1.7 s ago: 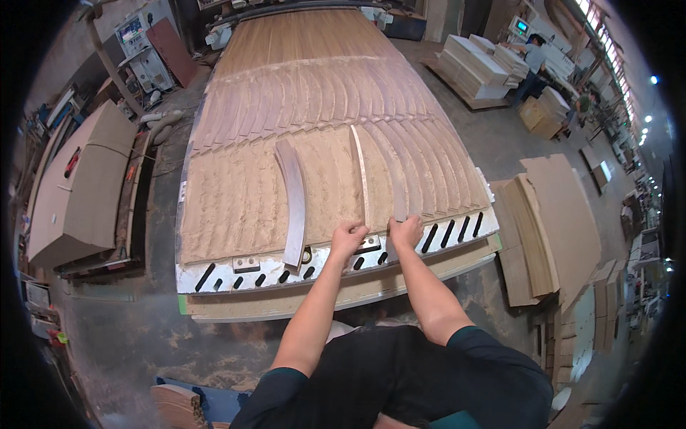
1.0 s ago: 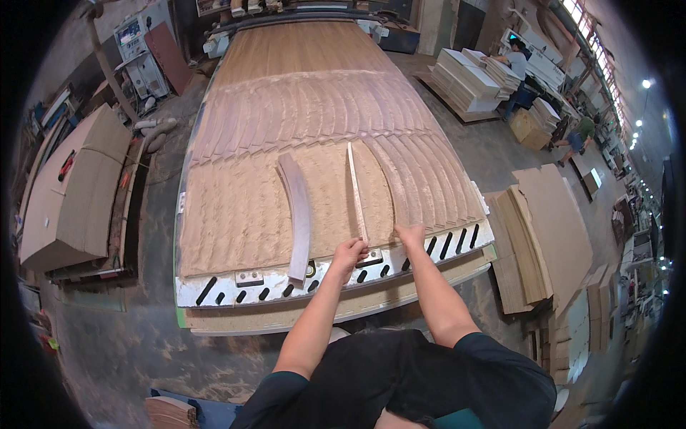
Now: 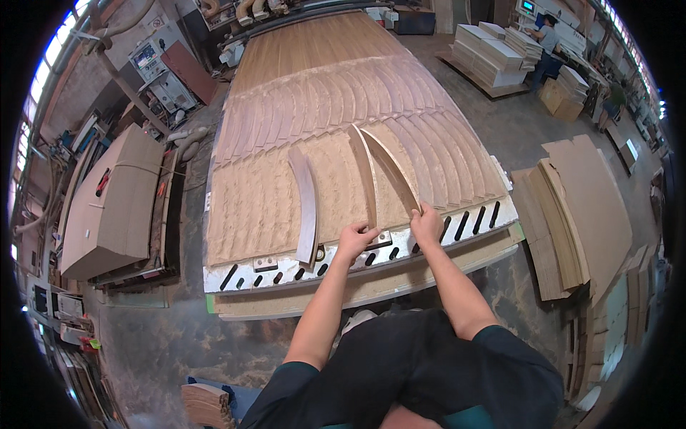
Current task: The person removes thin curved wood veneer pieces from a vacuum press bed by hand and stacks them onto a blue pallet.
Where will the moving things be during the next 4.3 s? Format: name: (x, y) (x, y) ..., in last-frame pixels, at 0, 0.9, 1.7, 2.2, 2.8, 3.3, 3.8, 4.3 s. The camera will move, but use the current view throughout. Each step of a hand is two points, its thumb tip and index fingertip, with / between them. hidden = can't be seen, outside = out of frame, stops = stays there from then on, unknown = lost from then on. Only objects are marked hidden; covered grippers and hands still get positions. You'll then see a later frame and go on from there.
stack of curved wood strips: (308, 204) (307, 198) (315, 204) (313, 202) (305, 203) (316, 194) (235, 206) (178, 349)
curved wood veneer strip: (369, 176) (343, 187) hidden hidden hidden hidden hidden hidden
curved wood veneer strip: (396, 169) (346, 184) (314, 202) hidden hidden hidden hidden hidden
left hand: (379, 230)/(376, 231) (312, 258)/(299, 252) (305, 252)/(299, 243) (311, 230)/(305, 227) (303, 228)/(301, 236) (315, 226)/(322, 229) (240, 274)/(256, 269) (195, 387)/(205, 377)
right hand: (413, 211)/(419, 204) (355, 233)/(352, 229) (314, 251)/(323, 237) (315, 240)/(315, 245) (302, 245)/(318, 240) (314, 227)/(309, 233) (247, 276)/(243, 276) (197, 387)/(202, 391)

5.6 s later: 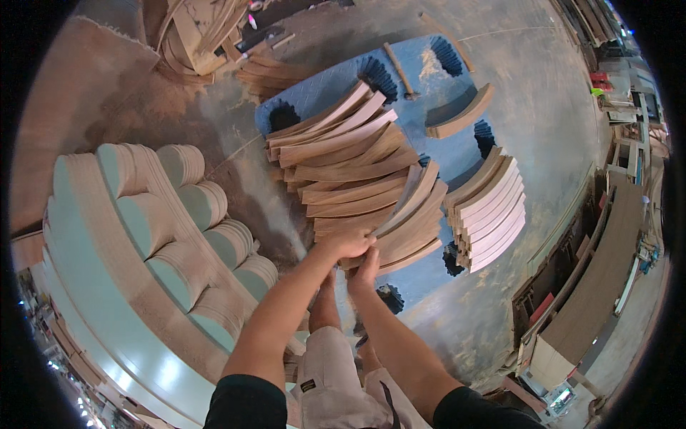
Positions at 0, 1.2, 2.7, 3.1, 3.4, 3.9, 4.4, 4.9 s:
stack of curved wood strips: (407, 220) (388, 239) (388, 239) (388, 239) hidden hidden hidden hidden
left hand: (375, 238)/(369, 235) (304, 156)/(310, 140) (308, 311)/(298, 310) (388, 343)/(378, 336) (442, 354)/(450, 340) outside outside outside
right hand: (372, 247)/(364, 241) (346, 257)/(344, 252) (403, 414)/(399, 415) (345, 424)/(346, 423) (332, 427)/(330, 425) (306, 426)/(305, 425) outside (241, 428)/(243, 428)

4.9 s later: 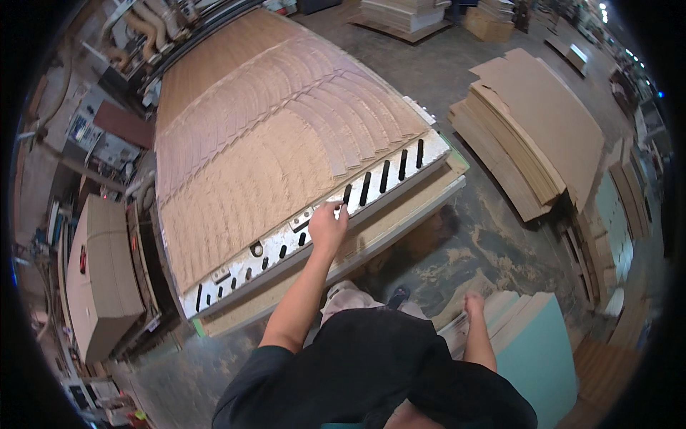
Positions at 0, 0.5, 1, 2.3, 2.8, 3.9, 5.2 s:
curved wood veneer strip: (322, 135) (322, 135) (322, 135) (296, 151) (281, 171) (307, 161) (307, 161)
left hand: (346, 208)/(341, 205) (354, 176)/(338, 175) (347, 178)/(332, 182) (331, 198)/(327, 203) (298, 205)/(301, 207) (352, 183)/(337, 180) (361, 169)/(347, 177)
right hand: (466, 296)/(464, 296) (467, 216)/(465, 211) (424, 175)/(420, 172) (309, 176)/(305, 172) (298, 191)/(296, 187) (381, 183)/(375, 181) (366, 161)/(360, 159)

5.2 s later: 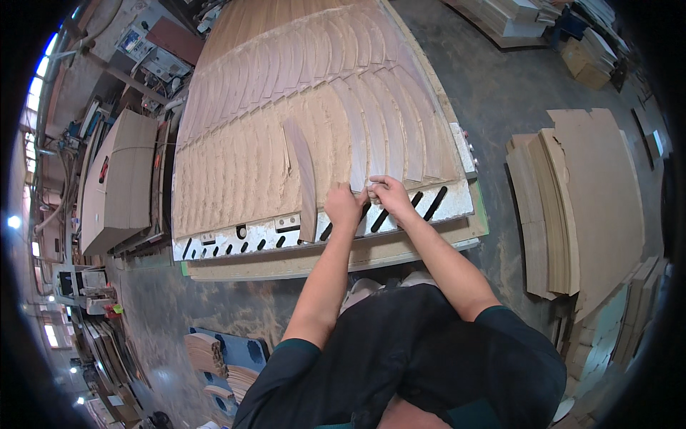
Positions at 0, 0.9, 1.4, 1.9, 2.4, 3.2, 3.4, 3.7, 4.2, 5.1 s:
curved wood veneer strip: (356, 135) (358, 130) (356, 127) (335, 137) (311, 152) (299, 178) stops
left hand: (367, 190)/(348, 191) (364, 191)/(346, 193) (356, 188)/(336, 190) (345, 191)/(334, 186) (336, 162)/(332, 161) (383, 190)/(364, 178) (384, 191)/(366, 181) (383, 186)/(368, 180) (383, 187)/(366, 182) (379, 180)/(360, 176)
right hand: (372, 185)/(368, 179) (367, 174)/(368, 164) (358, 170)/(358, 169) (348, 177)/(349, 174) (332, 197)/(331, 199) (420, 180)/(423, 176) (408, 184)/(410, 180) (397, 185)/(400, 180) (395, 189)/(403, 187) (392, 160)/(401, 166)

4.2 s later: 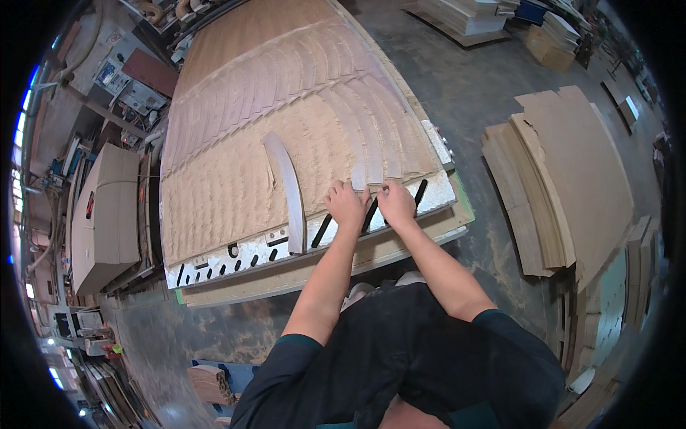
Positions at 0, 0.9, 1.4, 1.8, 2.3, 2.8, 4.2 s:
curved wood veneer strip: (353, 136) (348, 132) (338, 142) (333, 147) (304, 144) (289, 171) (290, 183)
left hand: (367, 190)/(350, 187) (363, 182)/(344, 181) (341, 185)/(332, 184) (332, 157)/(330, 160) (318, 174)/(304, 173) (306, 193)/(290, 189) (380, 184)/(366, 193)
right hand: (379, 189)/(386, 187) (373, 163)/(382, 168) (346, 162)/(342, 166) (346, 171)/(343, 168) (354, 182)/(361, 172) (370, 198)/(389, 184) (399, 177)/(397, 165)

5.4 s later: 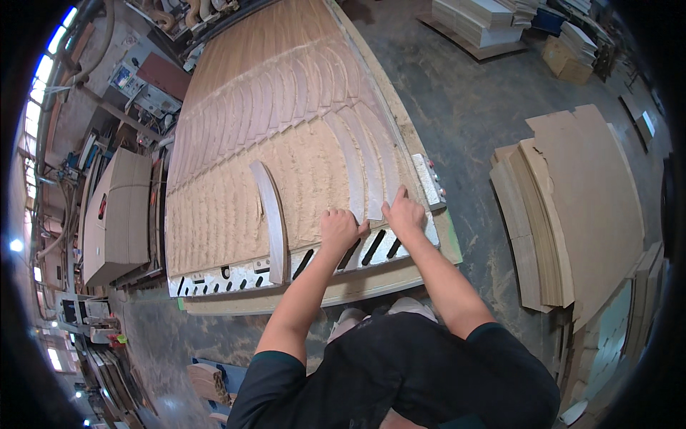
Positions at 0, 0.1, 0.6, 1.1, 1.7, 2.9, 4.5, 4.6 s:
curved wood veneer strip: (353, 166) (353, 165) (354, 164) (353, 164) (346, 183) (323, 180) (271, 199) (272, 219)
left hand: (367, 223)/(346, 222) (367, 222)/(347, 222) (369, 221)/(349, 222) (366, 220)/(348, 223) (352, 235)/(334, 237) (323, 212)/(314, 203) (291, 221)/(273, 213) (327, 220)/(317, 213)
right hand: (386, 205)/(406, 192) (386, 204)/(407, 191) (388, 207)/(409, 189) (387, 214)/(410, 189) (375, 209)/(395, 189) (329, 210)/(327, 214) (354, 223)/(353, 218) (361, 229)/(366, 228)

